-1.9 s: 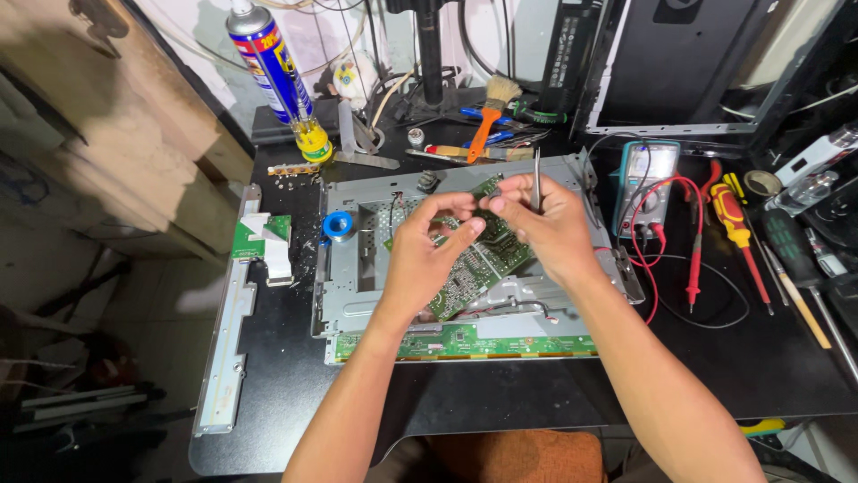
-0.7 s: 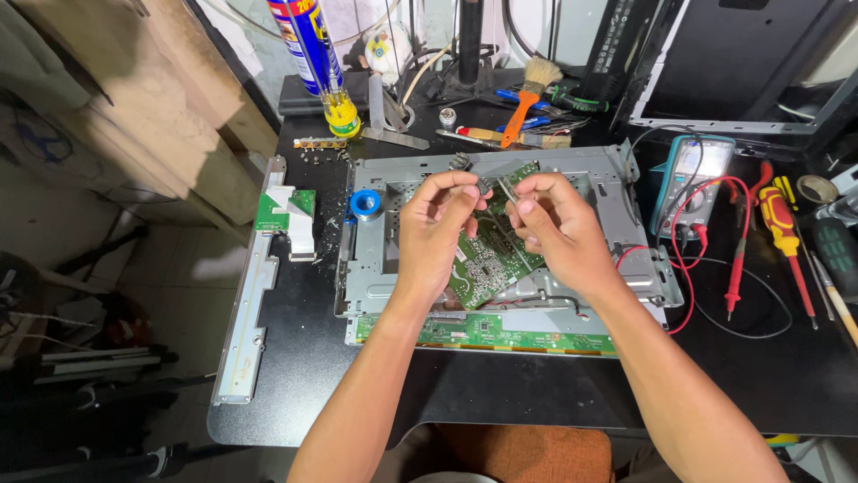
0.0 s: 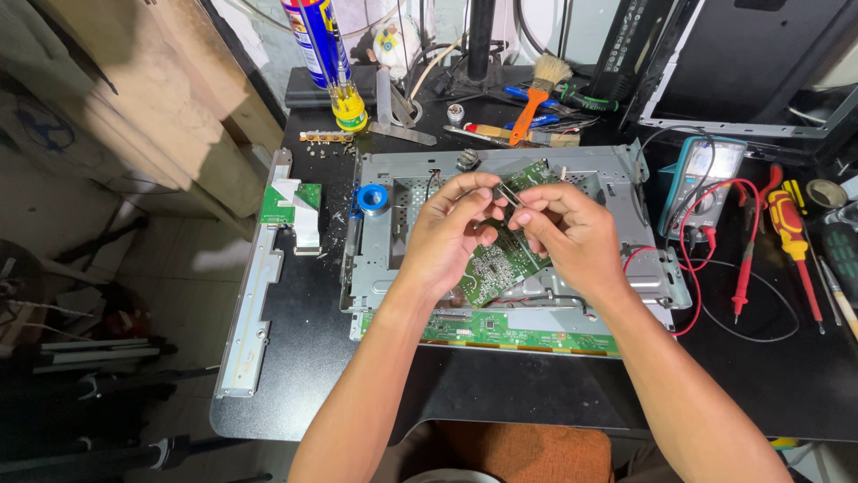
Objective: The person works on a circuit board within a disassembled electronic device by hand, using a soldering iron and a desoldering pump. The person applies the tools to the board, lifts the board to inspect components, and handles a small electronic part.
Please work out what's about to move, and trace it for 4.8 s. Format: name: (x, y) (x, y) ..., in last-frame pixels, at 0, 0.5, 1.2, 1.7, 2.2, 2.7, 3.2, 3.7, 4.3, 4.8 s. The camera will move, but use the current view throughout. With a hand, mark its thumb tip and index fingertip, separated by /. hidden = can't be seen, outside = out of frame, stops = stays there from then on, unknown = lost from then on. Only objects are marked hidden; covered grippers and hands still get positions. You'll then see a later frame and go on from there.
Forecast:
metal tweezers: (523, 207) (524, 207) (521, 206) (521, 206) (537, 210) (539, 209) (559, 203) (561, 215) (574, 209) (569, 214)
small dark electronic component: (495, 192) (503, 191) (506, 190) (504, 191) (498, 186) (512, 197) (519, 194) (516, 204) (515, 196) (524, 209)
left hand: (484, 192)/(495, 183) (494, 200)/(503, 178) (494, 201)/(502, 183) (495, 204)/(503, 185) (492, 199)/(494, 175) (496, 198)/(492, 172) (508, 207)/(505, 182) (517, 214)/(520, 196) (502, 199)/(508, 187) (530, 227)/(528, 193)

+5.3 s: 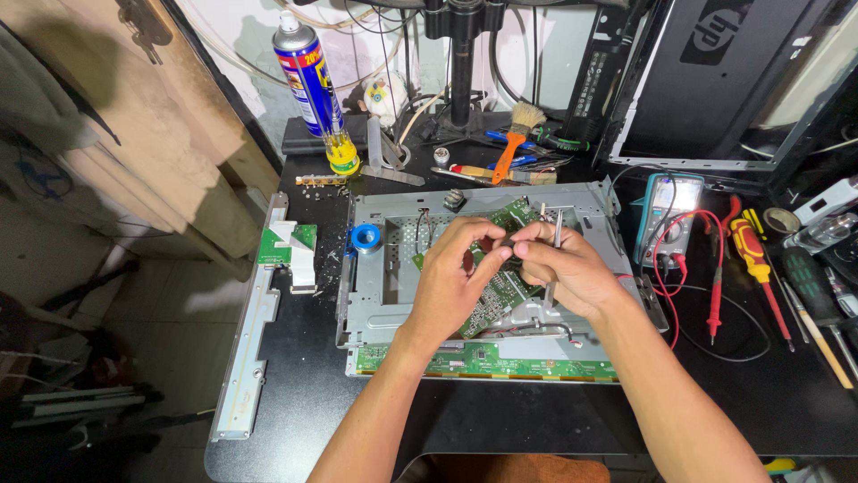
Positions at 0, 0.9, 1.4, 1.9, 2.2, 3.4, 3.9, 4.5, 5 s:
metal tweezers: (556, 246) (603, 175) (609, 174) (609, 178) (611, 173) (621, 172) stops
small dark electronic component: (508, 243) (540, 178) (550, 175) (550, 184) (551, 176) (537, 152) (539, 153) (546, 160) (542, 160)
left hand: (510, 252)/(503, 232) (527, 182)/(528, 153) (536, 193)/(538, 156) (540, 202)/(539, 161) (542, 191)/(534, 152) (529, 170)/(526, 135) (520, 164)/(530, 134) (535, 171)/(528, 151) (535, 168)/(527, 139)
right hand: (522, 245)/(521, 244) (552, 179)/(556, 170) (568, 175)/(564, 163) (569, 192)/(563, 168) (571, 177)/(566, 163) (554, 164)/(554, 145) (555, 165)/(552, 144) (563, 151)/(549, 172) (564, 151)/(545, 173)

